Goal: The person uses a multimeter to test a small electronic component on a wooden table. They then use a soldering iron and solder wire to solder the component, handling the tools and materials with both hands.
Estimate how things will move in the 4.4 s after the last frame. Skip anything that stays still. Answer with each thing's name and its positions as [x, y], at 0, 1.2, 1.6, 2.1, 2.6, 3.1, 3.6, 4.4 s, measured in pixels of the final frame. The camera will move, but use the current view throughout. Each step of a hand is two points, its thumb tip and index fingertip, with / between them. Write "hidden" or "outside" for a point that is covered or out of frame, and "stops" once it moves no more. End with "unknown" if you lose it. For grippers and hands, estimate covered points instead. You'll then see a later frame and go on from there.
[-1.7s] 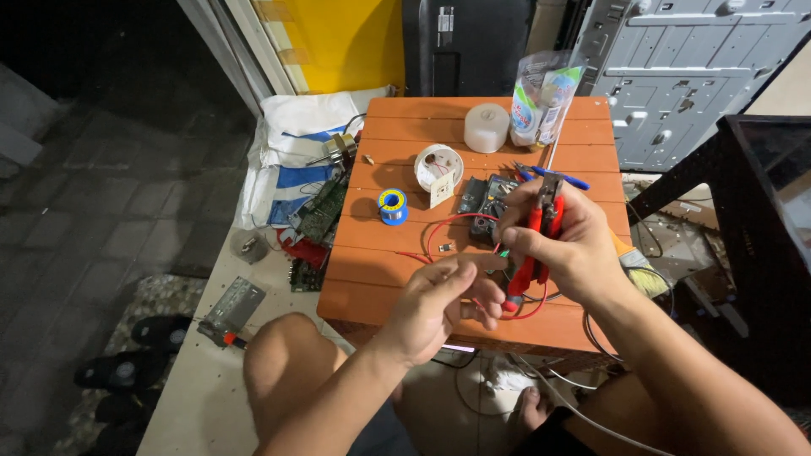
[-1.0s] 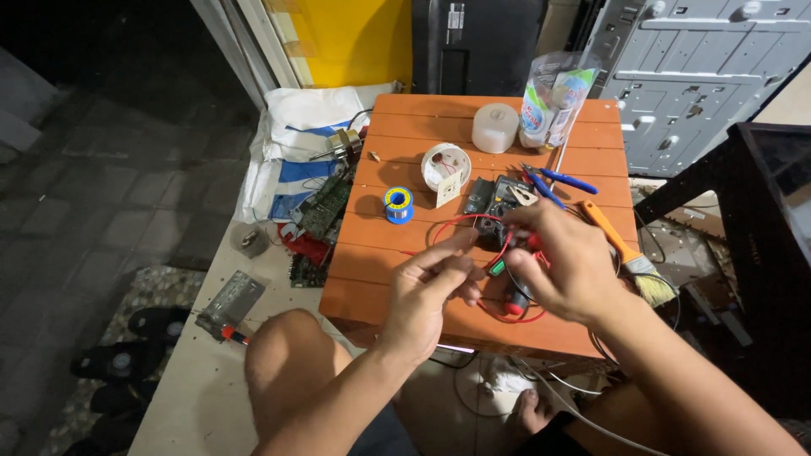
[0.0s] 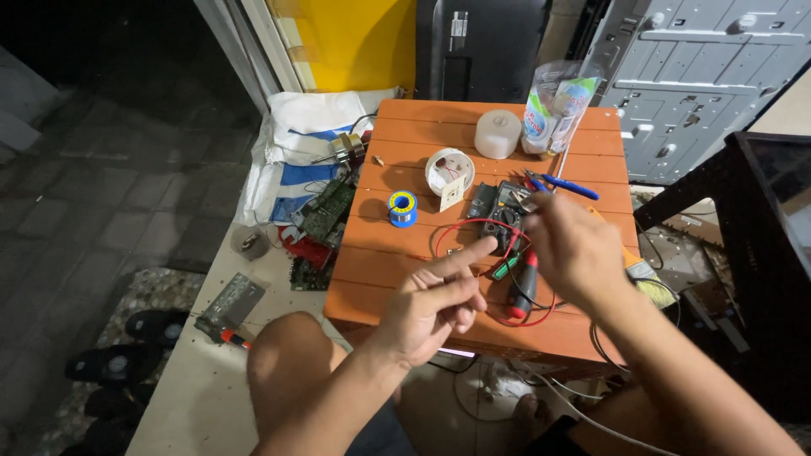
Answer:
red utility knife: [530, 205] [533, 197] [543, 204] [557, 212] [571, 222] [548, 252] [548, 253] [558, 248]
short thin wire: hidden hidden hidden hidden hidden [490, 265] [503, 261] [510, 256]
left hand: [474, 281]/[486, 241] [475, 285]/[490, 241] [463, 268]/[476, 226] [477, 283]/[479, 227] [467, 263]/[470, 257] [472, 266]/[478, 269] [485, 270]/[486, 274] [494, 274]/[511, 278]
right hand: [529, 219]/[531, 199] [537, 206]/[534, 191] [513, 259]/[499, 234] [561, 196]/[564, 197] [541, 204]/[546, 201] [510, 244]/[522, 221] [515, 242]/[524, 215] [537, 226]/[549, 187]

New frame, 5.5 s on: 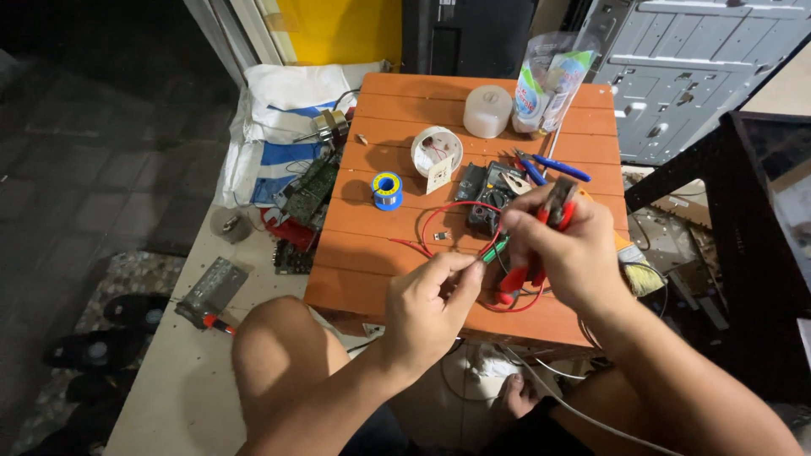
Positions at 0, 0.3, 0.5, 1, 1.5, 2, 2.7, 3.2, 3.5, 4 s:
red utility knife: [539, 241] [538, 237] [532, 241] [531, 240] hidden hidden [554, 194] hidden hidden hidden
short thin wire: [489, 247] [495, 251] [497, 239] [499, 232] hidden hidden hidden hidden hidden hidden
left hand: [475, 262]/[474, 267] [482, 270]/[484, 270] [480, 260]/[500, 261] [487, 269]/[495, 243] [464, 251]/[470, 223] [462, 263]/[468, 224] [463, 281]/[476, 232] [453, 262]/[466, 225] [458, 271]/[468, 230] [467, 288]/[483, 238]
right hand: [503, 218]/[507, 220] [514, 204]/[519, 209] [509, 210]/[513, 214] [505, 214]/[508, 213] [495, 257]/[488, 232] [489, 246]/[489, 229] [551, 200]/[548, 188] [501, 253]/[491, 231] [488, 255]/[486, 237] [523, 200]/[528, 189]

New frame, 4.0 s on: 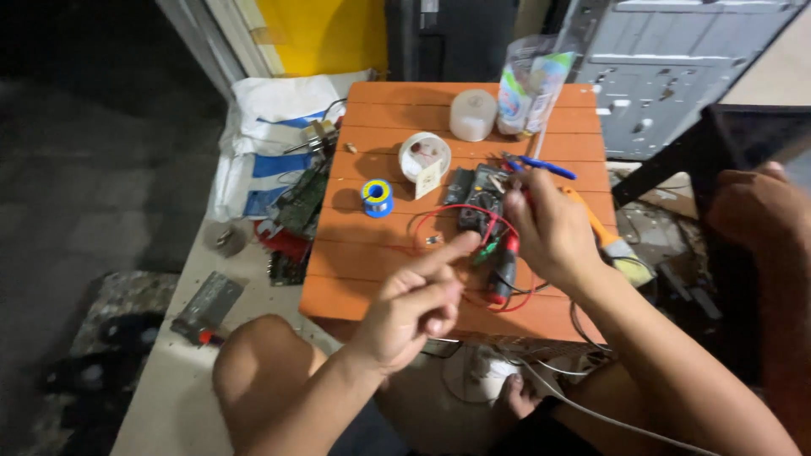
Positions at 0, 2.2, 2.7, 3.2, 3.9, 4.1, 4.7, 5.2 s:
orange and black soldering iron: [209, 338] [209, 338] [167, 330] [165, 305] [380, 250] [446, 239] [539, 166] [503, 195]
left hand: [456, 286]/[470, 237] [212, 384]/[214, 388] [228, 331]/[224, 349] [230, 334]/[239, 344] [386, 259]/[371, 266] [446, 261]/[427, 269] [445, 223]/[436, 244] [441, 239]/[432, 254]

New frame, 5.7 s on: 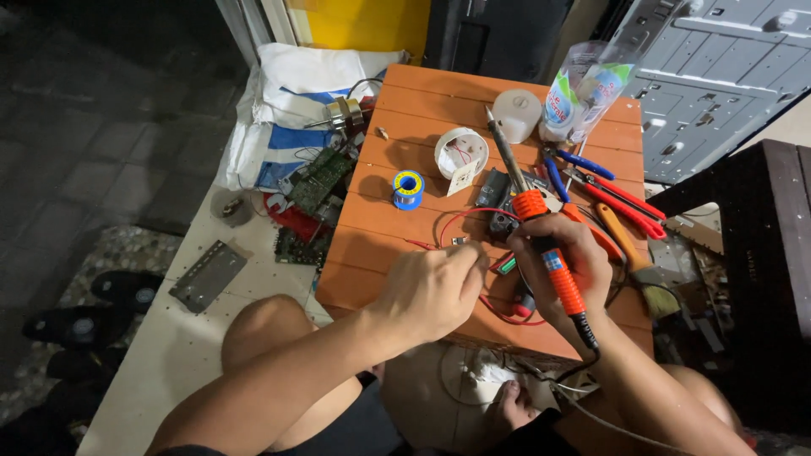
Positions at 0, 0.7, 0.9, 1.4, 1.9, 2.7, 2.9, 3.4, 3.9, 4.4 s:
orange and black soldering iron: [539, 225] [556, 204] [545, 216] [533, 215] [517, 223] [509, 225] stops
left hand: [473, 265]/[470, 271] [394, 183]/[392, 187] [401, 186]/[397, 193] [399, 198]/[390, 206] stops
right hand: [518, 244]/[533, 225] [576, 203]/[563, 184] [573, 218]/[551, 209] [546, 213]/[537, 205] [527, 221]/[521, 209] [514, 223]/[512, 208] [513, 223]/[510, 207] [512, 225]/[510, 209] [510, 229]/[507, 210] [510, 232]/[508, 213]

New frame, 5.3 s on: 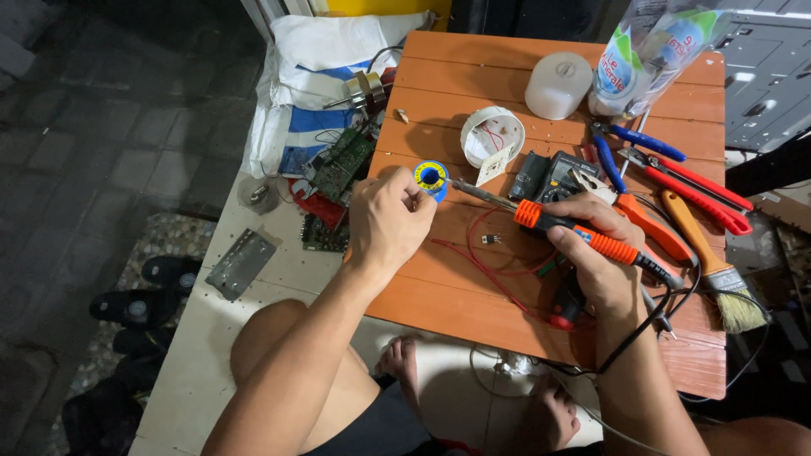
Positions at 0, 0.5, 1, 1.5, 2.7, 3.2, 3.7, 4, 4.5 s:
left hand: [417, 194]/[411, 204] [418, 194]/[411, 204] [417, 192]/[411, 203] [416, 191]/[410, 203] [422, 187]/[416, 198] stops

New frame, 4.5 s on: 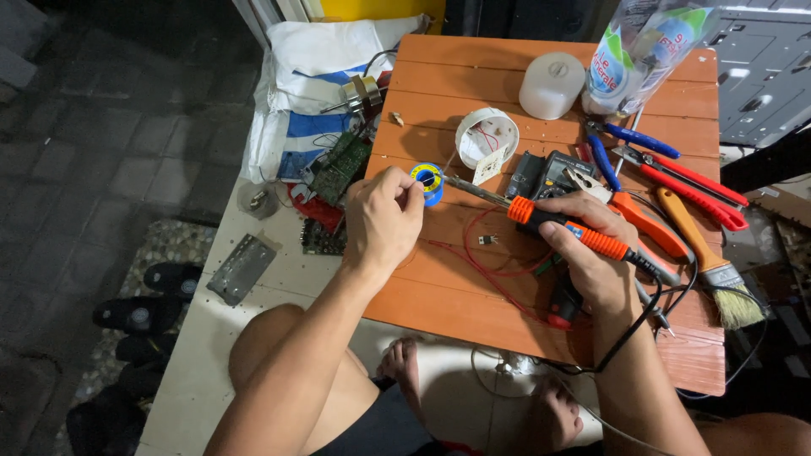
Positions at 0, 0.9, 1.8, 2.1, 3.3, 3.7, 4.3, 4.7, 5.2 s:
orange and black soldering iron: [541, 218] [541, 218] [547, 215] [521, 223] [731, 223] [669, 243] [641, 223] [622, 216] [648, 218]
left hand: [417, 184]/[411, 194] [415, 187]/[409, 198] [396, 198]/[391, 211] [404, 320]/[405, 327] unknown
right hand: [543, 225]/[541, 202] [545, 224]/[543, 201] [552, 220]/[549, 199] [529, 235]/[525, 208] [696, 244]/[701, 209] [632, 259]/[647, 226] [609, 242]/[619, 210] [613, 252]/[605, 209] [642, 243]/[633, 207]

